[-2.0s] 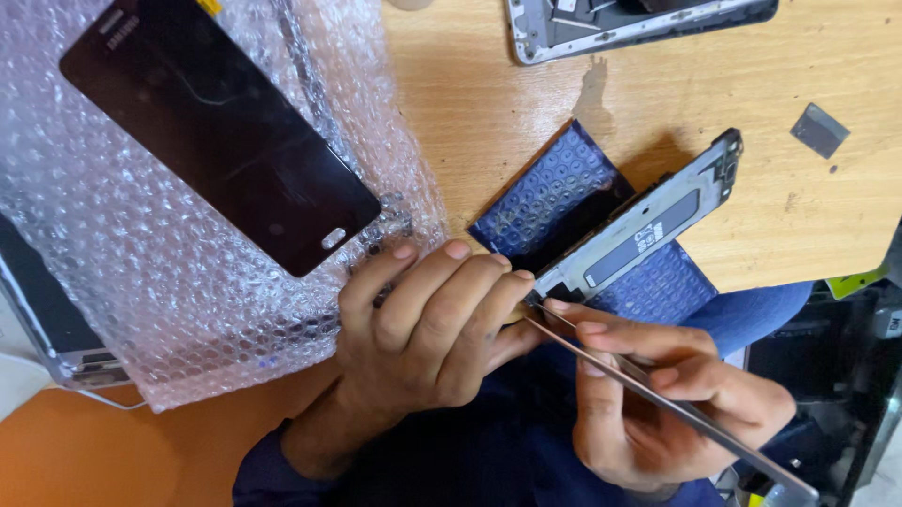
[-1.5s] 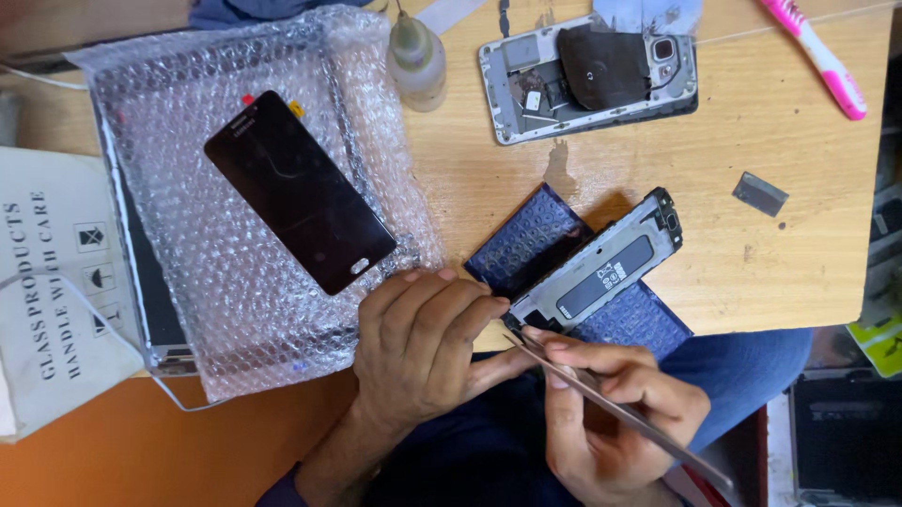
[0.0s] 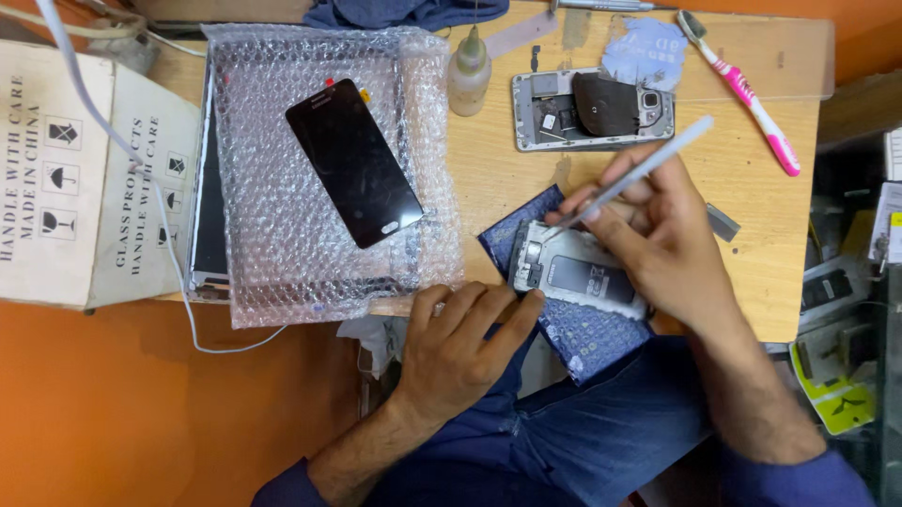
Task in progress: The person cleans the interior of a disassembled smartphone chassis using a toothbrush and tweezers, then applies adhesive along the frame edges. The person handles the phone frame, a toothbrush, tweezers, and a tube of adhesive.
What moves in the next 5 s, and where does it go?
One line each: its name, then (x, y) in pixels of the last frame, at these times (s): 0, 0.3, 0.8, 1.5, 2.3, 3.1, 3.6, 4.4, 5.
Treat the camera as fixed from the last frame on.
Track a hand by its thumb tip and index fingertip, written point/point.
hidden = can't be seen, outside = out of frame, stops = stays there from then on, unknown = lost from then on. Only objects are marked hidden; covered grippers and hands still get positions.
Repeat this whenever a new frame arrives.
silver phone midframe with dark battery label: (584, 275) (560, 307) (543, 282) (533, 274) (531, 276) (532, 275) (540, 272) (548, 260) (548, 260)
blue bubble-wrap pad: (571, 296) (551, 283) (545, 276) (542, 274) (540, 271) (542, 266) (557, 264) stops
metal tweezers: (627, 177) (669, 281) (692, 287) (662, 306) (686, 289) (681, 269) (717, 260) (779, 414) (666, 339)
left hand: (518, 317)/(536, 293) (554, 317)/(523, 258) (565, 337)/(525, 240) (552, 326)/(518, 239) (552, 325)/(518, 241) (552, 328)/(521, 241) (557, 319)/(532, 233) (556, 429)/(526, 418) (580, 306)/(555, 213)
right hand: (588, 211)/(603, 176) (642, 283)/(670, 271) (645, 271)/(680, 260) (619, 268)/(653, 270) (638, 265)/(670, 265) (637, 257)/(670, 252) (681, 262)/(713, 255) (755, 409)/(772, 406) (636, 353)/(635, 331)

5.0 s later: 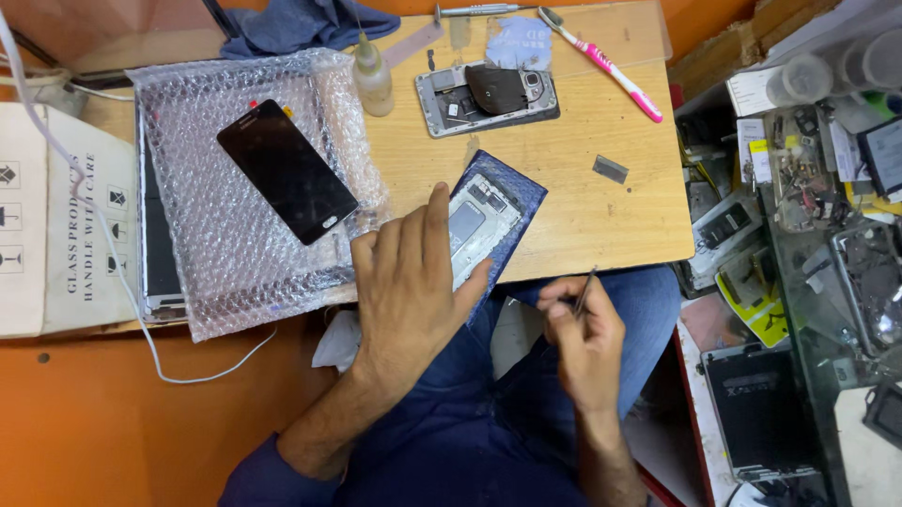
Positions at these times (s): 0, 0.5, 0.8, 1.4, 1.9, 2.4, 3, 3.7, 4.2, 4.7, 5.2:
silver phone midframe with dark battery label: (461, 234) (542, 254) (502, 211) (517, 215) (499, 219) (509, 201) stops
blue bubble-wrap pad: (472, 234) (472, 234) (472, 234) (512, 212) (505, 207) (514, 196) stops
metal tweezers: (584, 293) (592, 230) (525, 164) hidden hidden (601, 83) (604, 108) stops
yellow adhesive tube: hidden hidden hidden hidden hidden hidden hidden hidden outside outside (578, 370)
left hand: (489, 266)/(440, 182) (508, 342)/(448, 258) (521, 342)/(484, 274) (487, 277)/(472, 241) (467, 269)/(444, 191) (489, 384)/(497, 370) (453, 356)/(440, 314) (445, 352)/(440, 332) (392, 345)/(385, 344) (422, 363)/(418, 352) (496, 375)/(471, 347)
right hand: (556, 306)/(550, 287) (557, 236)/(557, 217) (508, 189)/(534, 174) (511, 260)/(536, 177) (518, 259)/(498, 181) (616, 93)/(622, 79) (637, 307)/(594, 282) outside/(895, 506) outside outside (581, 388)/(567, 348)

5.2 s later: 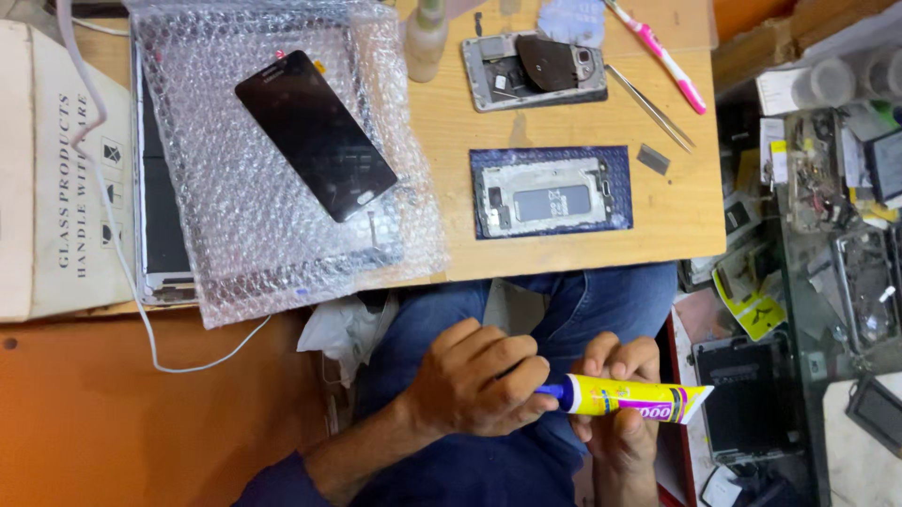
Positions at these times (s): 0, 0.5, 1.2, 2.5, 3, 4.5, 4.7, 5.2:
yellow adhesive tube: (634, 399) (597, 341) (698, 270) (744, 291) (669, 210) (600, 187) (600, 188) (603, 193)
small blue tube cap: (547, 393) (504, 336) (512, 184) (464, 351) (463, 340) hidden hidden hidden
left hand: (560, 403)/(539, 374) (506, 339)/(489, 333) (510, 200)/(501, 183) (462, 342)/(472, 333) (449, 347)/(448, 338) (508, 269)/(488, 289) stops
right hand: (640, 418)/(619, 374) (670, 361)/(566, 351) (771, 253)/(685, 243) (805, 291)/(743, 278) (734, 192)/(624, 204) (629, 150)/(559, 187) (629, 150)/(561, 189) (633, 158)/(563, 196)

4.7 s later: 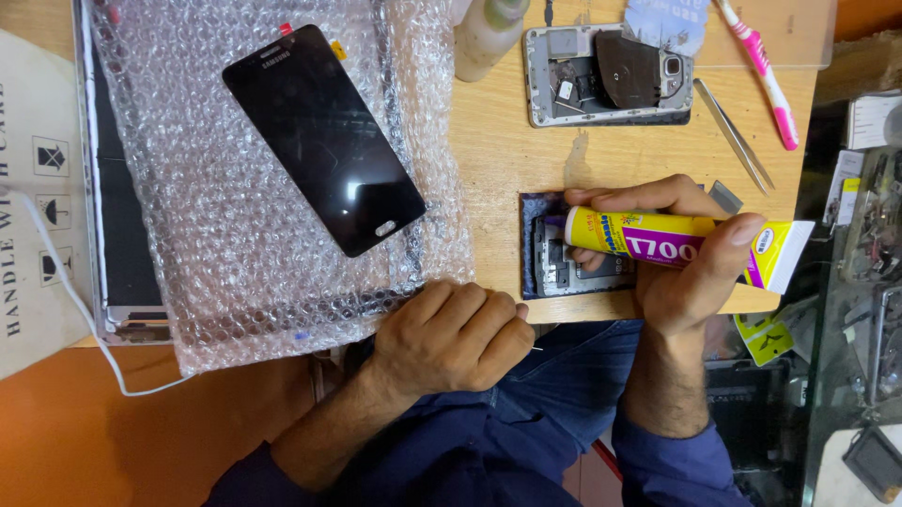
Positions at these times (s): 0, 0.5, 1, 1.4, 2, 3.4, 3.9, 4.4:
yellow adhesive tube: (679, 242) (678, 246) (672, 245) (671, 248) (670, 249) (666, 261) stops
right hand: (755, 224)/(614, 211) (753, 233)/(612, 218) (751, 232)/(605, 217) (751, 238)/(604, 223) (745, 239)/(603, 226) (746, 247)/(596, 246) (750, 248)/(601, 245) (744, 249)/(593, 249)

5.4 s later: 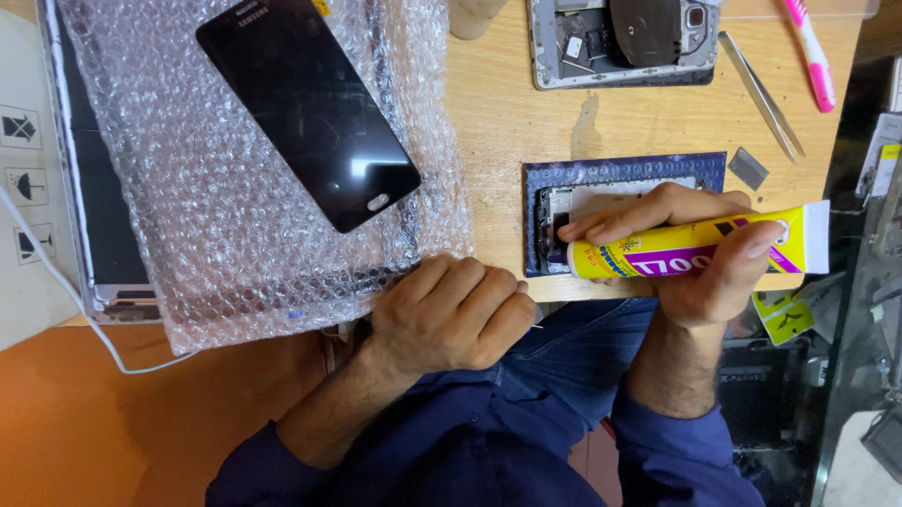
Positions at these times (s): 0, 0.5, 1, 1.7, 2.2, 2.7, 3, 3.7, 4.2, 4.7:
yellow adhesive tube: (691, 251) (690, 258) (697, 260) (704, 373) (659, 375) (657, 369) (661, 366) (666, 366) (671, 368) (679, 368)
small blue tube cap: hidden hidden hidden (534, 298) (532, 256) stops
left hand: (533, 288)/(503, 298) (537, 291)/(503, 297) (539, 290)/(501, 297) (532, 322)/(527, 288) (538, 289)/(527, 235) (539, 285)/(520, 233) stops
right hand: (784, 237)/(607, 237) (784, 241)/(604, 244) (797, 253)/(623, 249) (712, 379)/(674, 319) (697, 394)/(632, 309) (693, 381)/(624, 302) (696, 377)/(626, 301) (704, 378)/(636, 303) (713, 380)/(641, 309) (723, 376)/(651, 308)

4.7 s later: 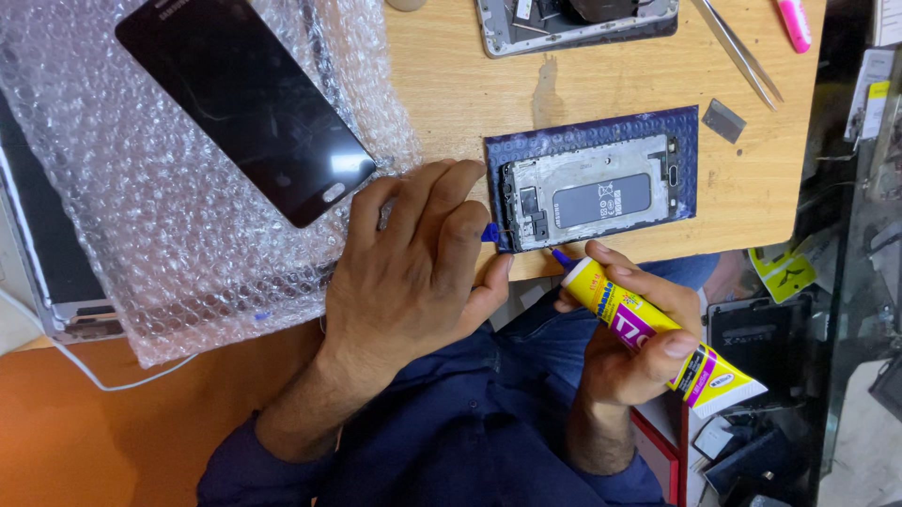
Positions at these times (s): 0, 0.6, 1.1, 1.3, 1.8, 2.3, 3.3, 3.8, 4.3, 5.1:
yellow adhesive tube: (654, 335) (668, 330) (680, 324) (684, 322) (694, 322) (710, 317) (733, 313) (745, 312) (760, 310) (684, 188)
right hand: (696, 340)/(624, 277) (706, 336)/(643, 273) (717, 331)/(654, 268) (722, 330)/(661, 263) (731, 327)/(671, 263) (749, 324)/(693, 257) (777, 320)/(718, 258) (791, 319)/(731, 256) (848, 331)/(767, 259) (722, 152)/(605, 153)

